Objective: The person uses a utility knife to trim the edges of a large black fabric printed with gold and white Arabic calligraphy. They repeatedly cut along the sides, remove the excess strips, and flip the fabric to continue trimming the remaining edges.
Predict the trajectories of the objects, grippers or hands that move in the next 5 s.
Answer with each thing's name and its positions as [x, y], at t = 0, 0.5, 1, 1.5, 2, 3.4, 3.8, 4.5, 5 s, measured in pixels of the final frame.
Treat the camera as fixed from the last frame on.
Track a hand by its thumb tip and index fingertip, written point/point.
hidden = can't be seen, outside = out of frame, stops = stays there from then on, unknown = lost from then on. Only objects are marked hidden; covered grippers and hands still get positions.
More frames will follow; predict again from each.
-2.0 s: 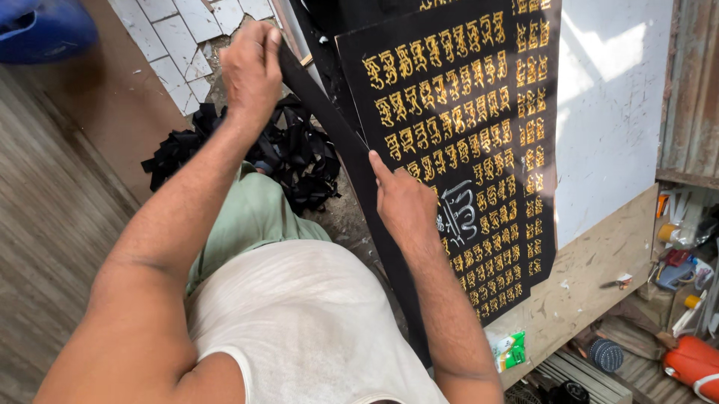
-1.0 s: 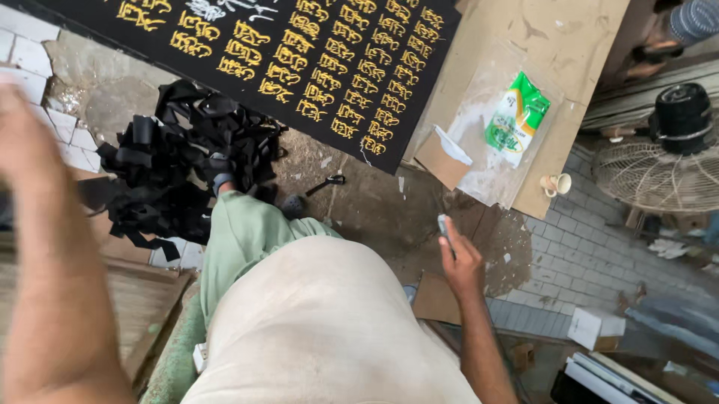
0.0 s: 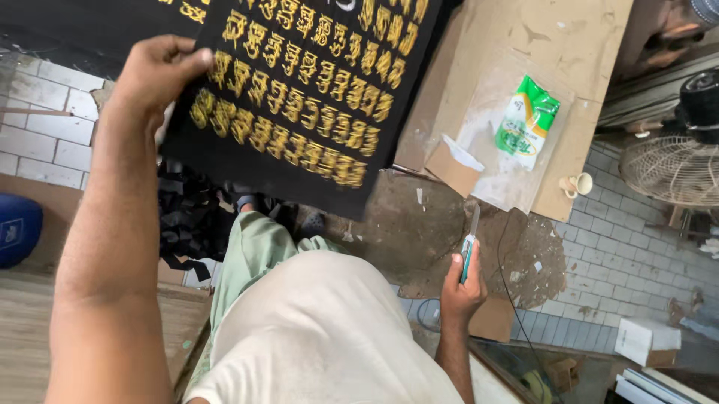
teal utility knife: [467, 251] [303, 148] [155, 105] [145, 98] [352, 217] [327, 97] [388, 121] [408, 127] [437, 165]
black calligraphy fabric panel: [303, 84] [339, 27] [318, 5] [296, 4] [301, 25] outside outside hidden hidden
black calligraphy fabric panel: [101, 22] [101, 22] [101, 22] [101, 22] [101, 22] [101, 22] outside outside outside
short black fabric strip: hidden hidden [192, 131] [173, 125] [205, 169] hidden hidden hidden hidden
left hand: [208, 59]/[202, 49] [161, 97]/[166, 97] [159, 101]/[167, 104] [149, 103]/[150, 104] [124, 136]/[124, 137] outside outside outside outside
right hand: [458, 256]/[476, 242] [303, 161]/[306, 133] [186, 131]/[153, 107] [174, 118]/[142, 96] [371, 237]/[352, 218] [314, 104]/[339, 81] [372, 118]/[388, 125] [396, 126]/[408, 133] [422, 166]/[423, 176]

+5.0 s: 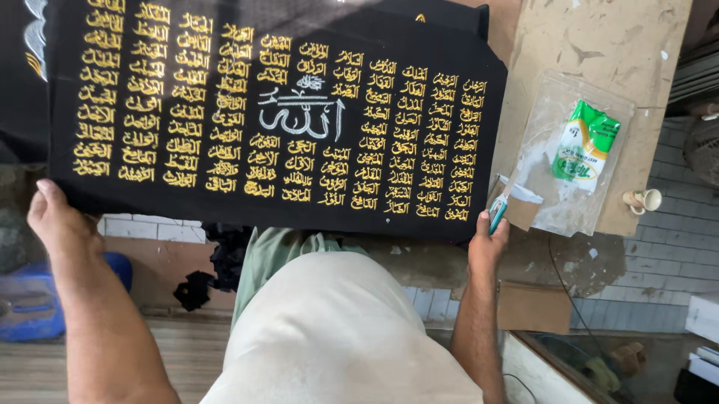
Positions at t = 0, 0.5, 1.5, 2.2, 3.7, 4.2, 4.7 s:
teal utility knife: [499, 209] [438, 173] [49, 194] [84, 200] [534, 274] [518, 310] [471, 272]
black calligraphy fabric panel: [281, 118] [255, 126] [149, 134] [138, 141] [138, 141] [372, 176] [344, 160]
long black fabric strip: hidden hidden [105, 205] [84, 211] hidden [418, 256] hidden
left hand: [34, 173]/[57, 162] [42, 179]/[59, 183] [46, 187]/[58, 188] [23, 202]/[33, 206] unknown
right hand: [484, 212]/[484, 218] [424, 189]/[428, 183] [95, 202]/[44, 196] [122, 209]/[84, 200] [541, 291]/[533, 271] [516, 319]/[523, 298] [467, 280]/[473, 261]

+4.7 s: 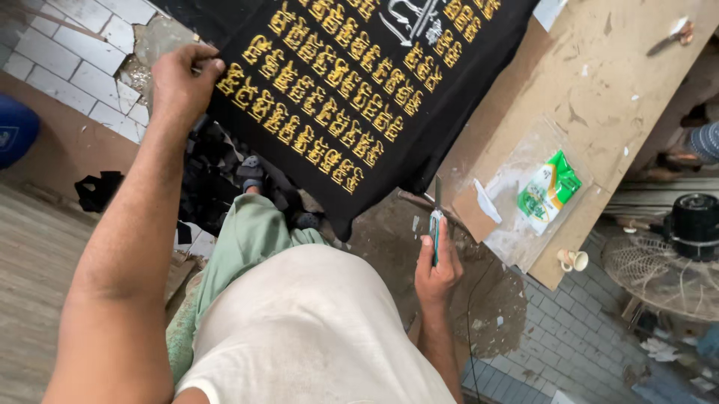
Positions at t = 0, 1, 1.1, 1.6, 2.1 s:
teal utility knife: [435, 229] [192, 105] [192, 105] [224, 127] [400, 254]
black calligraphy fabric panel: [359, 79] [351, 12] [348, 12] [367, 51] [367, 51]
short black fabric strip: hidden [216, 141] [213, 140] [222, 144] [268, 203]
left hand: [223, 65]/[212, 53] [183, 100]/[186, 100] [182, 100]/[184, 102] [179, 103]/[178, 109] [205, 160]/[185, 150]
right hand: [427, 236]/[441, 218] [222, 133]/[190, 106] [224, 133]/[189, 106] [257, 155]/[227, 130] [409, 271]/[401, 247]

